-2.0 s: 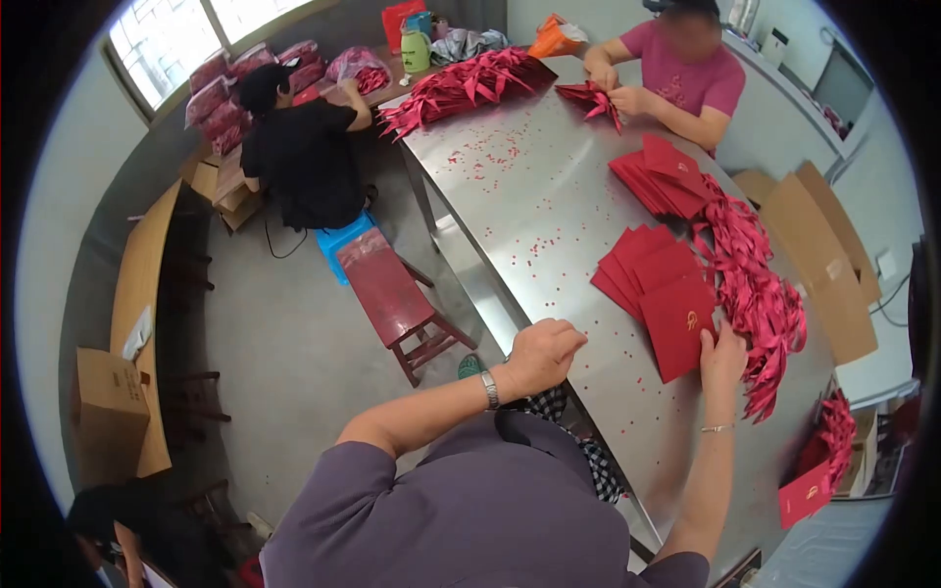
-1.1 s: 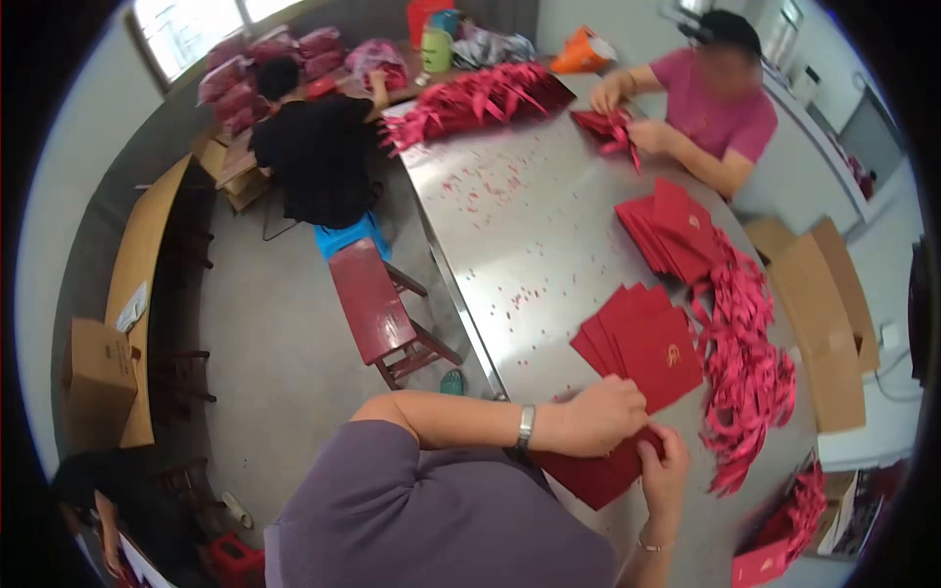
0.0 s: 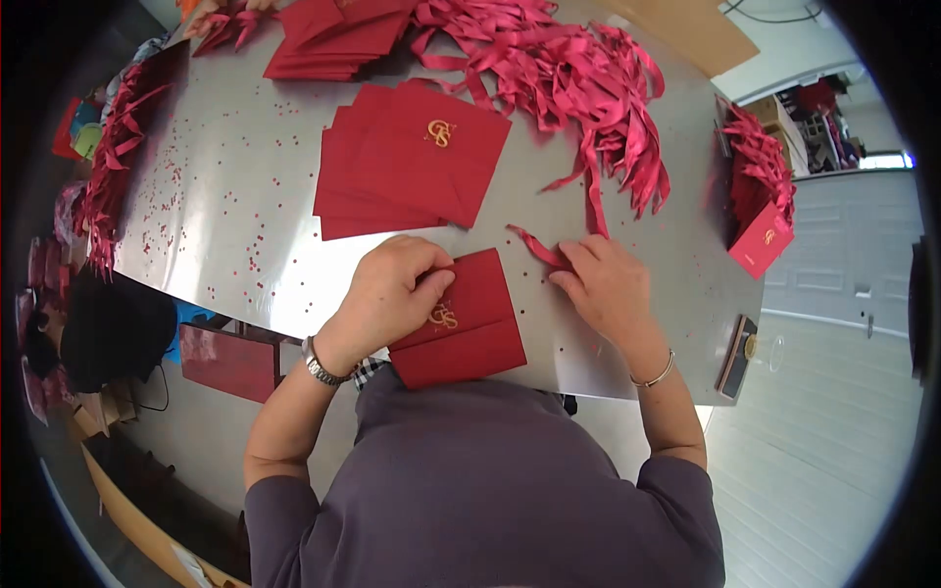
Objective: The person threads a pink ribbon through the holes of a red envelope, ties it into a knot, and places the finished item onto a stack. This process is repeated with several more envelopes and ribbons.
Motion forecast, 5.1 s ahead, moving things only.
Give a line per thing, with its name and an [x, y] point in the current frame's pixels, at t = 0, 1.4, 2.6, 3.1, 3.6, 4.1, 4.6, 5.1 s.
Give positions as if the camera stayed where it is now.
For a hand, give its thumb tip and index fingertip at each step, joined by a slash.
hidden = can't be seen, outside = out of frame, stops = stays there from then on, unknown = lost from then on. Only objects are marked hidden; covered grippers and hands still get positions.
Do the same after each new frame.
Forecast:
red paper gift bag with gold logo: [459, 319] [437, 337] [430, 334] [441, 331] [442, 325] [443, 333] [426, 334] [420, 342]
pink satin ribbon: [541, 250] hidden [458, 292] [473, 286] [520, 288] [459, 297] [445, 286] [398, 260]
pink satin ribbon: [594, 198] [484, 231] [484, 231] [484, 231] hidden hidden hidden hidden
left hand: [446, 277]/[441, 268] [438, 295]/[444, 274] [405, 257]/[405, 254] [391, 303]/[390, 289] [385, 311]/[381, 306] [391, 317]/[397, 308] [385, 319]/[391, 310] [375, 322]/[380, 300]
right hand: [561, 272]/[572, 262] [456, 290]/[469, 290] [449, 319]/[454, 273] [460, 308]/[463, 263] [620, 352]/[608, 300] [443, 345]/[450, 350] [398, 331]/[430, 340] [397, 316]/[420, 334]

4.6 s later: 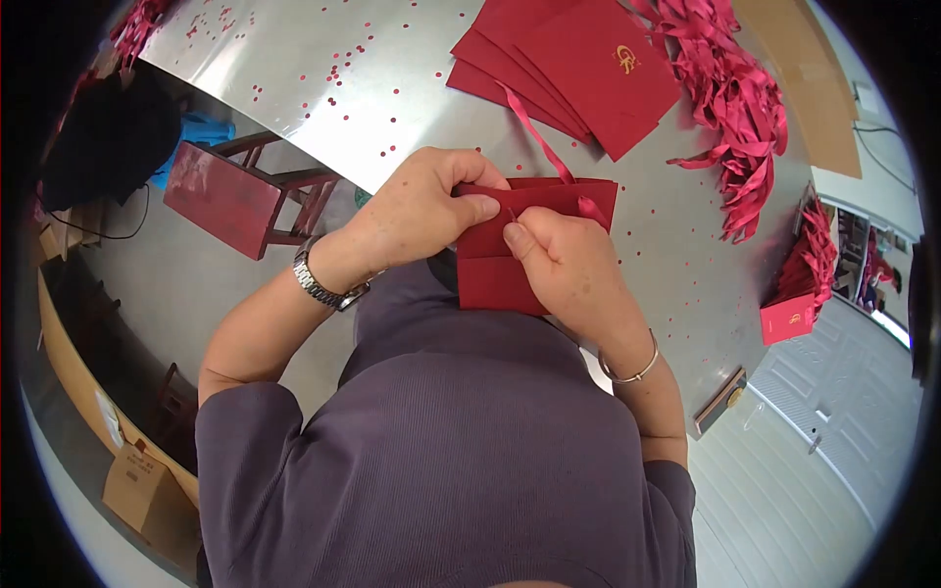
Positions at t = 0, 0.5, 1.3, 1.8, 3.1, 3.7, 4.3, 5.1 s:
red paper gift bag with gold logo: [522, 244] [520, 252] [533, 232] [540, 227] [531, 227] [540, 232] [523, 225] [528, 228]
pink satin ribbon: [587, 206] [540, 150] [582, 182] [576, 205] [514, 157] [498, 114] [477, 128] [469, 100]
left hand: [489, 206]/[497, 200] [475, 204]/[495, 183] [479, 192]/[497, 192] [478, 182]/[486, 177] [491, 107]/[497, 101] [463, 56]/[484, 35] unknown
right hand: [508, 228]/[533, 253] [506, 209]/[522, 242] [498, 221]/[524, 236] [529, 287]/[540, 275] [536, 289]/[578, 226] [537, 287]/[567, 231] [532, 288]/[567, 234] [576, 271]/[599, 226]

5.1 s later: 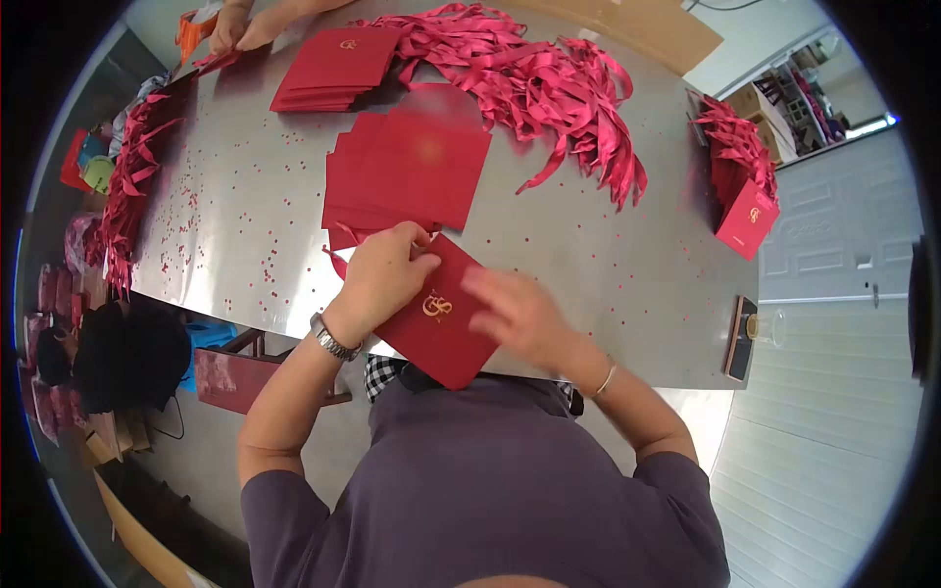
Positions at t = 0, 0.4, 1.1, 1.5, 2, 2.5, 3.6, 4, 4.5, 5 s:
red paper gift bag with gold logo: [438, 313] [427, 283] [489, 307] [506, 303] [485, 310] [425, 325] [416, 330] [406, 338] [416, 333] [414, 328]
pink satin ribbon: [338, 257] [373, 262] [438, 271] [443, 266] [462, 237] [433, 241] [416, 242] stops
pink satin ribbon: hidden hidden [530, 193] [552, 204] [542, 207] [509, 232] [485, 220] [479, 226] [433, 290] [447, 292]
left hand: [427, 258]/[419, 239] [374, 260]/[370, 193] [375, 312]/[377, 301] [449, 327]/[448, 290] [459, 285]/[454, 267] [416, 291]/[417, 282] [405, 293]/[411, 275] [404, 286]/[411, 285] [335, 254]/[335, 250] [368, 322]/[365, 305]
right hand: [474, 325]/[468, 284] [526, 207]/[532, 202] [479, 276]/[485, 269] [557, 259]/[562, 257] [527, 262]/[535, 259] [449, 292]/[450, 284] [421, 281]/[419, 263] [416, 298]/[420, 273] [431, 311]/[427, 250] [457, 319]/[442, 259]

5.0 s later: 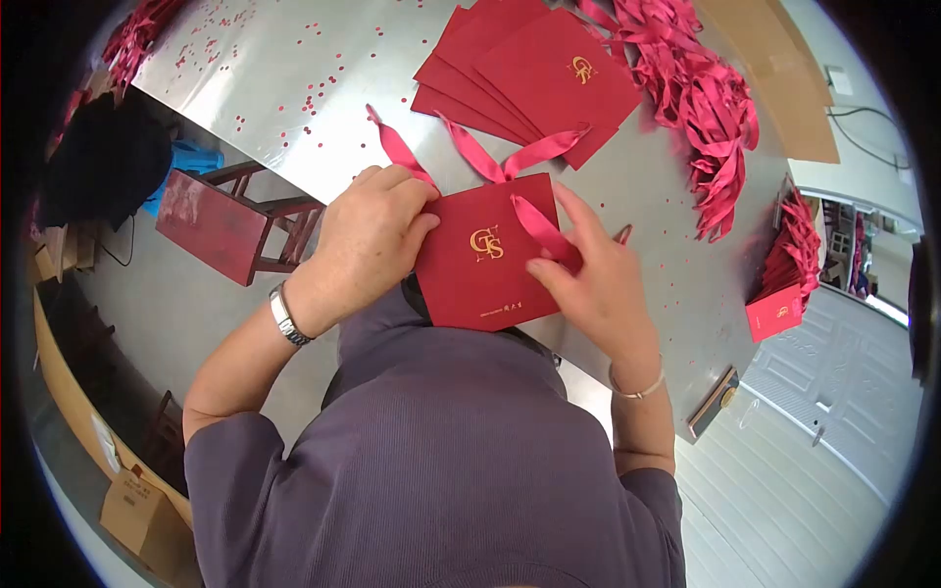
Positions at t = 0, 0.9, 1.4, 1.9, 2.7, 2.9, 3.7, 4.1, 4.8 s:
red paper gift bag with gold logo: [488, 254] [484, 259] [462, 261] [458, 256] [461, 250] [454, 248] [470, 248] stops
pink satin ribbon: [538, 151] [534, 153] [532, 158] [521, 153] [514, 149] [515, 151] [510, 154] [506, 144] [517, 139]
pink satin ribbon: [541, 231] [546, 244] [520, 225] [515, 215] [507, 204] [511, 210] [509, 226] [498, 240] [476, 202]
left hand: [423, 217]/[430, 195] [414, 231]/[419, 211] [415, 230]/[420, 213] [414, 228]/[419, 220] [404, 227]/[407, 218] [397, 228]/[407, 225] [402, 241]/[408, 237] [396, 211]/[399, 209] [434, 213]/[453, 175]
right hand: [534, 265]/[555, 192] [545, 334]/[528, 309] [451, 259]/[459, 253] [441, 241]/[454, 251] [427, 225]/[449, 244] [425, 243]/[449, 256] [418, 265]/[444, 274] [482, 307]/[471, 300] [481, 303]/[500, 245]

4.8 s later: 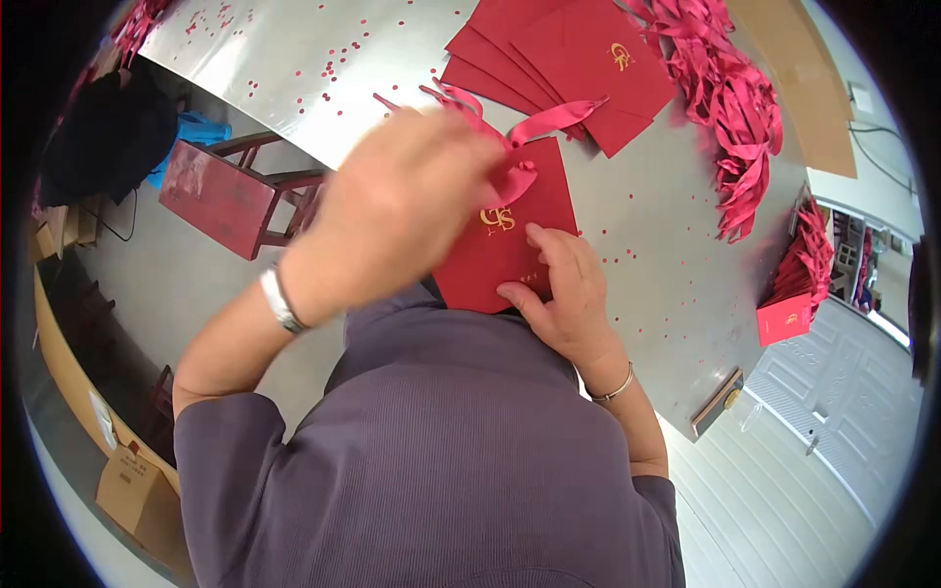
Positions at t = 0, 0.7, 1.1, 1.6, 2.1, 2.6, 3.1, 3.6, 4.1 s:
red paper gift bag with gold logo: [503, 231] [492, 225] [490, 226] [491, 224] [497, 223] [675, 306] [775, 315] [782, 334] [778, 329]
pink satin ribbon: [551, 121] [551, 120] [552, 120] [555, 118] [552, 119] [680, 211] hidden hidden hidden
pink satin ribbon: [515, 182] [504, 213] [484, 178] [485, 170] [478, 176] [647, 250] [801, 319] hidden hidden
red paper gift bag with gold logo: [598, 73] [598, 73] [598, 73] [598, 73] [598, 73] [598, 73] [598, 73] [598, 73] [572, 151]
left hand: [466, 190]/[492, 151] [475, 121]/[483, 120] [421, 36]/[455, 25] [421, 123]/[429, 122] [417, 224]/[396, 198] [550, 263]/[539, 185] [538, 279]/[570, 260] [525, 66]/[542, 28] [539, 180]/[547, 120]
right hand: [504, 289]/[528, 230] [506, 288]/[522, 240] [508, 288]/[516, 244] [507, 291]/[499, 251] [512, 297]/[513, 254] [687, 306]/[698, 286] [782, 335]/[788, 357] [760, 302]/[790, 317] [707, 106]/[720, 96]

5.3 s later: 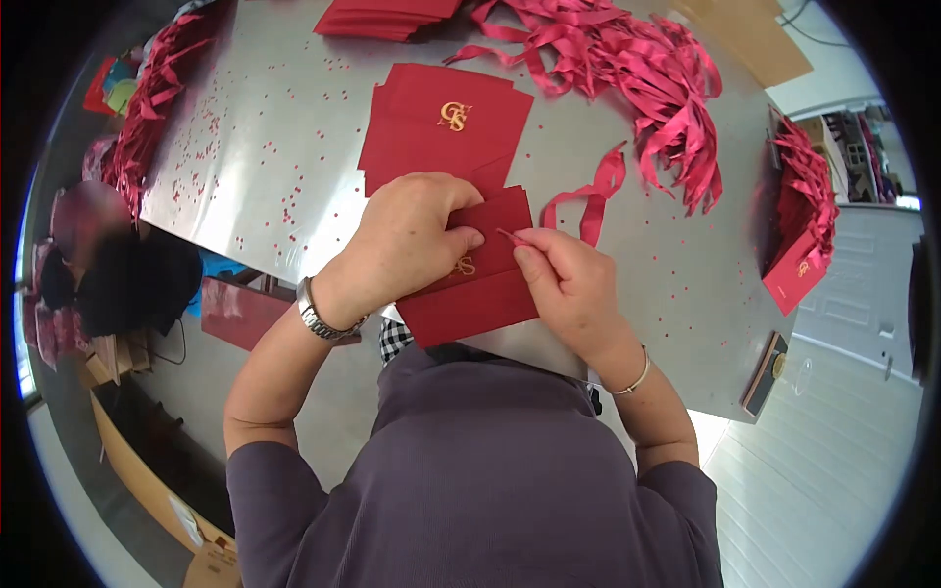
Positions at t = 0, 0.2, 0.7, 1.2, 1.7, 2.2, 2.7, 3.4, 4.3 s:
red paper gift bag with gold logo: [469, 272] [463, 289] [462, 299] [470, 306] [450, 302] [450, 296] [456, 296] [457, 300] [439, 311]
pink satin ribbon: [518, 240] [489, 241] [471, 243] [470, 247] [470, 251] [469, 254] [483, 258] [543, 255] [457, 261]
left hand: [469, 236]/[468, 205] [463, 250]/[461, 231] [453, 256]/[452, 236] [457, 263]/[464, 239] [439, 248]/[453, 241] [386, 204]/[389, 200] [394, 279]/[390, 262] [385, 293]/[388, 286] [385, 298]/[384, 291]
right hand: [518, 251]/[521, 242] [494, 249]/[501, 249] [469, 245]/[486, 254] [477, 250]/[497, 260] [454, 264]/[479, 261] [466, 288]/[487, 263] [492, 288]/[497, 260] [678, 331]/[686, 277] [407, 293]/[414, 294]

